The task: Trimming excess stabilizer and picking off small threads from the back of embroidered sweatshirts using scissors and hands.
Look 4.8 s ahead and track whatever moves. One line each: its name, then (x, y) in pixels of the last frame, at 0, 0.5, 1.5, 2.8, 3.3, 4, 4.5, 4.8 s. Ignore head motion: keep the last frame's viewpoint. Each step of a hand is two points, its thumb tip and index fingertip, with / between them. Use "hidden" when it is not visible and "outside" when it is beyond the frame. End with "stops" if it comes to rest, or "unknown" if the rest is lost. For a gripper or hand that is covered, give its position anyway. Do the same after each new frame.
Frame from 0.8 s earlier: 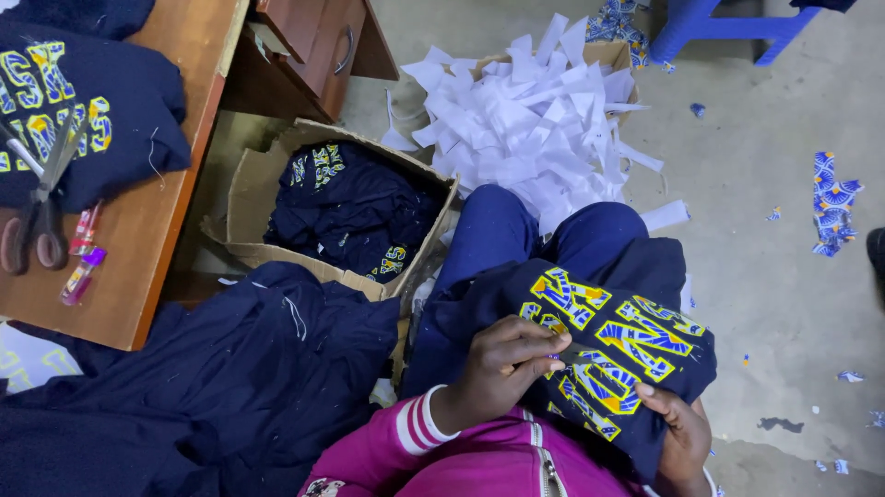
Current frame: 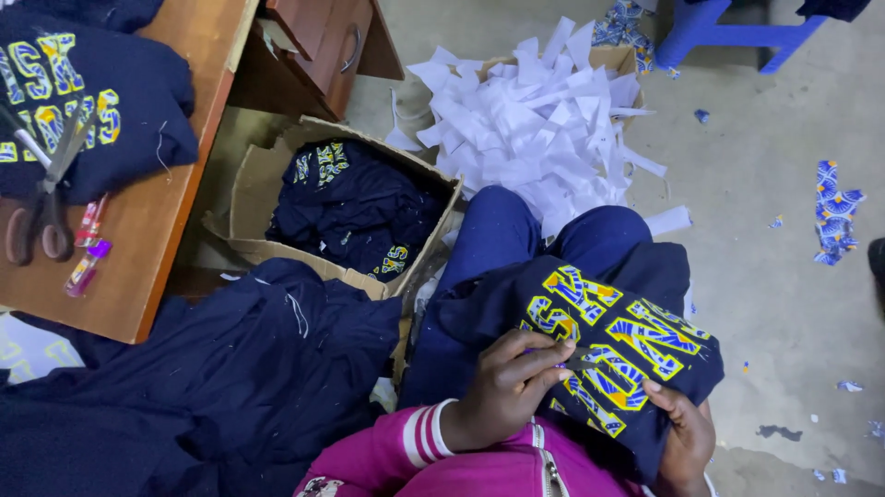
left hand: (566, 371)/(571, 346) (565, 370)/(568, 346) (564, 363)/(574, 348) (562, 369)/(569, 344) (557, 360)/(566, 348) (552, 357)/(570, 344) (551, 359)/(565, 342) (562, 356)/(575, 346)
right hand: (652, 394)/(660, 366) (651, 392)/(656, 365) (641, 392)/(646, 370) (638, 399)/(641, 376) (633, 405)/(631, 396) (643, 402)/(638, 391) (641, 401)/(639, 385) (636, 400)/(642, 371)

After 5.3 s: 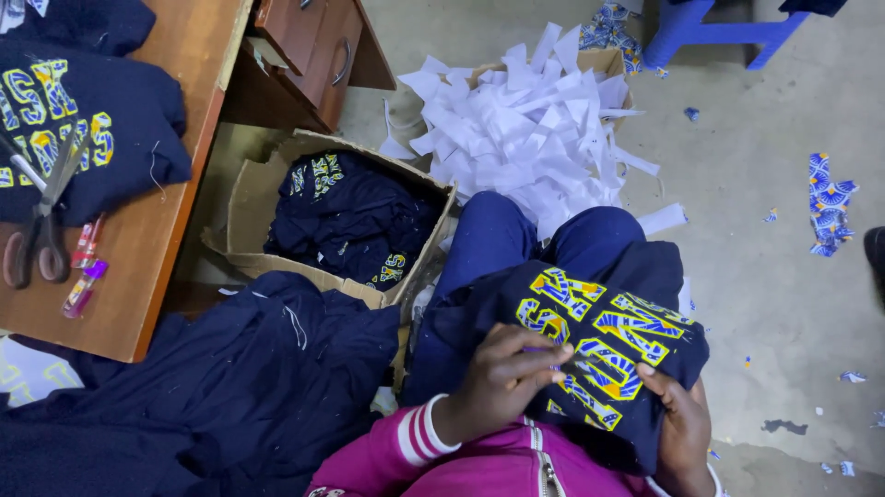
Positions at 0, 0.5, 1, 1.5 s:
small thread snips: (567, 364) (566, 362) (577, 363) (586, 360)
right hand: (646, 377)/(650, 347) (646, 384)/(643, 366) (646, 372)/(645, 348) (639, 374)/(640, 340)

